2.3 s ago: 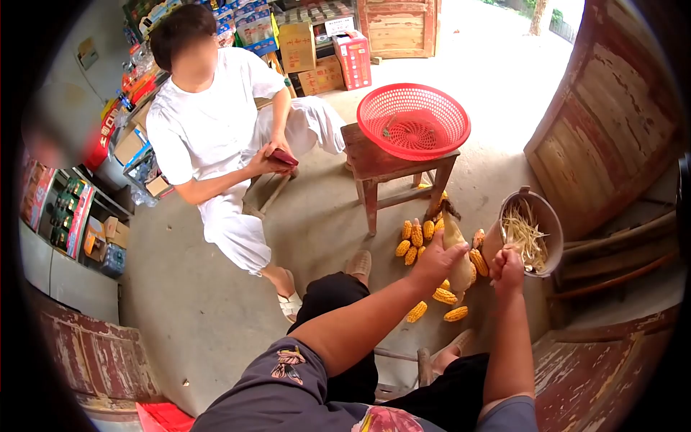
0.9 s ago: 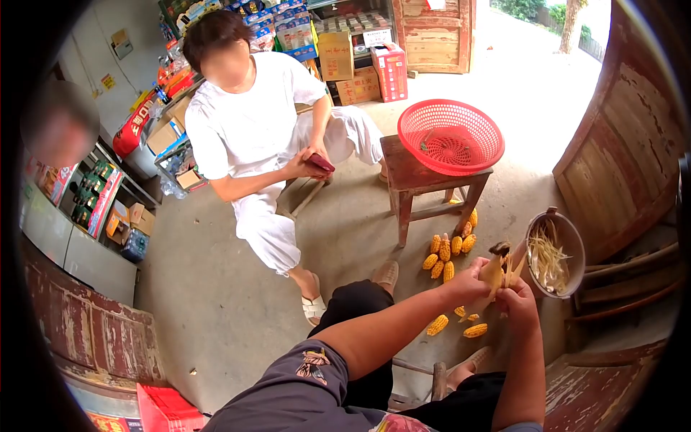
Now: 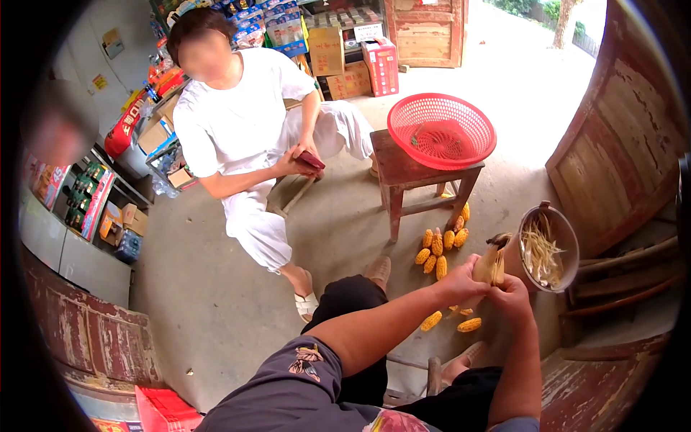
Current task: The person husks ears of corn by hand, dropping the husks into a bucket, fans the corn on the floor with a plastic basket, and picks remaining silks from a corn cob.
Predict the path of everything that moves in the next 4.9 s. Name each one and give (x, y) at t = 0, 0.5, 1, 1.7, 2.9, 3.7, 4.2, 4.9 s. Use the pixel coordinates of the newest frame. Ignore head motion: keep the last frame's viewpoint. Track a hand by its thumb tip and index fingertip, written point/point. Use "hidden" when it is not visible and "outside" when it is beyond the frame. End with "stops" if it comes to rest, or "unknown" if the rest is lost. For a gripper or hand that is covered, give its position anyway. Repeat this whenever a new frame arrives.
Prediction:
ear of corn: (489, 262) (482, 251) (481, 267) (484, 268) (482, 263) (484, 269) (483, 258) (456, 233)
bunch of corn husk strips: (501, 270) (508, 265) (521, 257) (512, 262) (511, 260) (510, 263) (515, 258) (576, 243)
left hand: (491, 285)/(488, 264) (490, 260)/(484, 242) (488, 260)/(490, 254) (487, 275)/(489, 254) (484, 266)/(485, 251) (492, 275)/(489, 253) (492, 264)/(488, 246) (459, 220)/(456, 215)
right hand: (488, 288)/(483, 282) (508, 269)/(505, 269) (515, 264)/(515, 271) (498, 275)/(493, 269) (496, 271)/(492, 268) (497, 280)/(492, 275) (507, 267)/(502, 269) (567, 252)/(563, 254)

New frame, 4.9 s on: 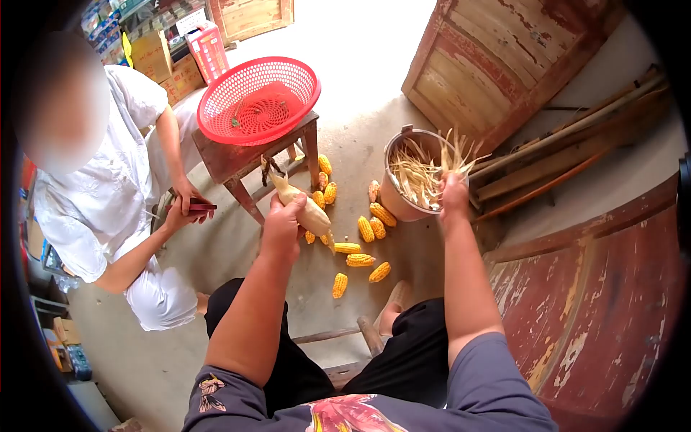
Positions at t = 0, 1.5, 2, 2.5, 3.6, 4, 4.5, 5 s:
ear of corn: (303, 208) (334, 211) (343, 222) (315, 205) (333, 224) (342, 221) (339, 227) (342, 230)
corn husk strip: hidden hidden (411, 178) (457, 188) hidden hidden hidden hidden
left hand: (300, 194)/(297, 188) (329, 193)/(337, 188) (335, 207)/(353, 193) (298, 189)/(320, 186) (333, 228)/(335, 209) (351, 236)/(355, 221) (353, 249)/(348, 223) (346, 252)/(347, 222)
right hand: (447, 174)/(443, 178) (382, 209)/(372, 183) (437, 171)/(430, 171) (455, 180)/(450, 179) (339, 257)/(352, 234) (354, 247)/(357, 230) (353, 248)/(358, 240) (364, 246)/(358, 242)

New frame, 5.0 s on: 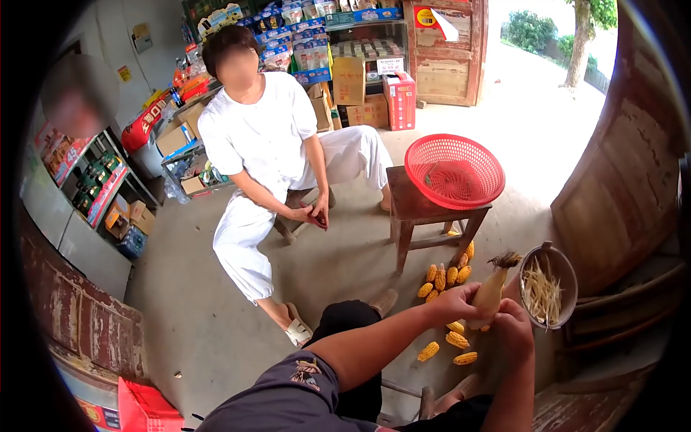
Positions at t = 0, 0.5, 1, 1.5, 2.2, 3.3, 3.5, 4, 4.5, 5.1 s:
ear of corn: (489, 295) (490, 295) (474, 287) (489, 298) (483, 285) (487, 291) (486, 292) stops
bunch of corn husk strips: hidden hidden (512, 296) (511, 304) (498, 305) (498, 310) (500, 308) (509, 297) (488, 309) (494, 307)
left hand: (487, 314)/(494, 292) (488, 319)/(493, 297) (478, 289)/(480, 285) (492, 302)/(494, 299) (486, 305)/(488, 285) (491, 310)/(490, 293) (492, 310)/(492, 293) (484, 296)/(483, 285) (481, 303)/(479, 286) (487, 302)/(487, 283)
right hand: (499, 316)/(496, 311) (493, 313)/(493, 311) (511, 303)/(509, 298) (520, 293)/(517, 294) (487, 306)/(488, 302) (490, 311)/(491, 310) (493, 307)/(496, 309) (509, 298)/(508, 300) (477, 310)/(479, 304) (488, 306)/(494, 307)

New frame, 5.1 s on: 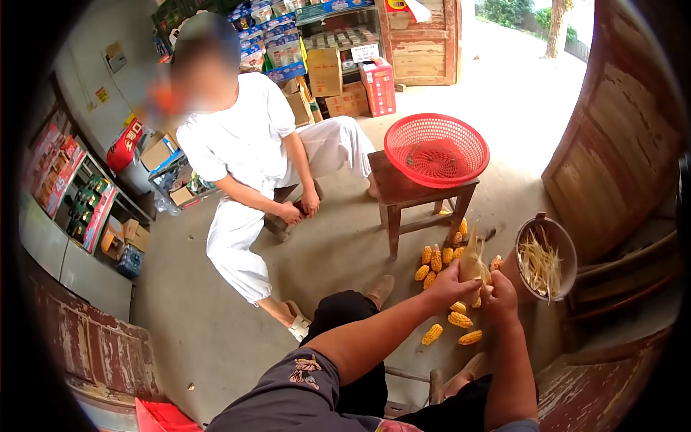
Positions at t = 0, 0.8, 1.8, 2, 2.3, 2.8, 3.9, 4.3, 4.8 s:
ear of corn: (473, 269) (452, 253) (479, 264) (475, 271) (477, 273) (452, 261) (477, 252) (486, 247) (498, 242)
bunch of corn husk strips: (489, 285) (500, 271) (498, 280) (493, 285) (507, 268) (532, 265) (573, 244) (550, 261) (531, 266)
left hand: (480, 281)/(478, 261) (459, 250)/(461, 252) (485, 282)/(483, 257) (485, 285)/(478, 264) (484, 286)/(482, 265) (459, 264)/(457, 258) (481, 252)/(479, 248) (491, 248)/(488, 243) (503, 242)/(499, 240)
right hand: (483, 284)/(489, 285) (506, 271)/(504, 269) (484, 284)/(482, 282) (482, 288)/(479, 279) (504, 272)/(503, 274) (522, 276)/(523, 277) (566, 250)/(567, 246) (547, 265)/(556, 258) (522, 271)/(526, 266)

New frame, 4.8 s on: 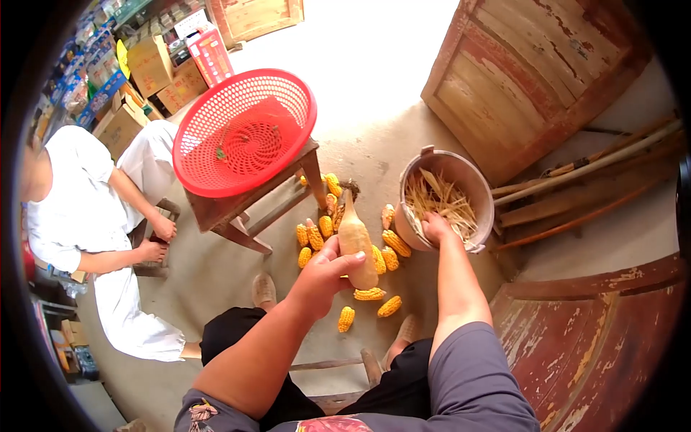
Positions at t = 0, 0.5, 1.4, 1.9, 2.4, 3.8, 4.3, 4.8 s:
ear of corn: (357, 248) (335, 246) (343, 295) (337, 302) (337, 302) (344, 310) (342, 323) (337, 321)
left hand: (360, 254)/(360, 237) (343, 266)/(339, 237) (358, 319)/(341, 287) (351, 327)/(336, 294) (352, 324)/(335, 296) (356, 328)/(345, 292) (358, 333)/(350, 289) (354, 327)/(340, 283)
right hand: (422, 222)/(425, 212) (376, 232)/(371, 225) (361, 321)/(371, 305) (354, 327)/(363, 317) (360, 323)/(366, 318) (360, 336)/(362, 327) (358, 354)/(352, 331) (358, 365)/(344, 341)

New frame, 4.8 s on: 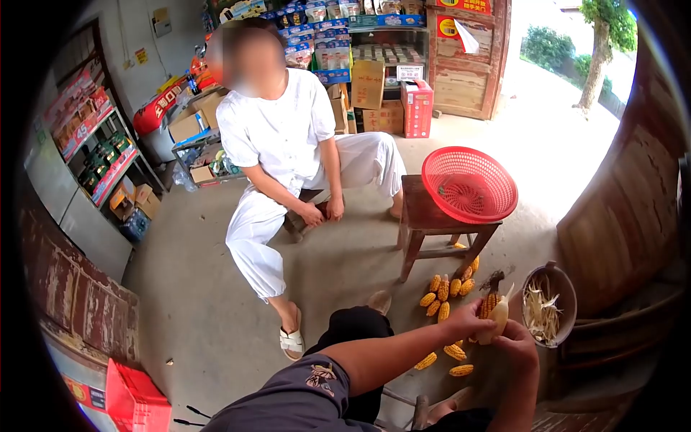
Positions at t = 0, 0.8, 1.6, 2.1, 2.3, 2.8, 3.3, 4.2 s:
thin corn husk leaves: hidden hidden (502, 324) (500, 329) (504, 317) (520, 316) (496, 322) (517, 318)
left hand: (497, 322)/(492, 300) (495, 321)/(491, 299) (489, 314)/(487, 302) (498, 325)/(496, 305) (498, 323)/(496, 303) (490, 317)/(488, 305) (496, 319)/(490, 298) (487, 311)/(485, 298)
right hand: (500, 337)/(494, 324) (499, 333)/(497, 332) (501, 331)/(499, 331) (492, 331)/(490, 324) (499, 327)/(502, 329) (520, 321)/(522, 320) (488, 328)/(490, 327) (523, 321)/(524, 324)

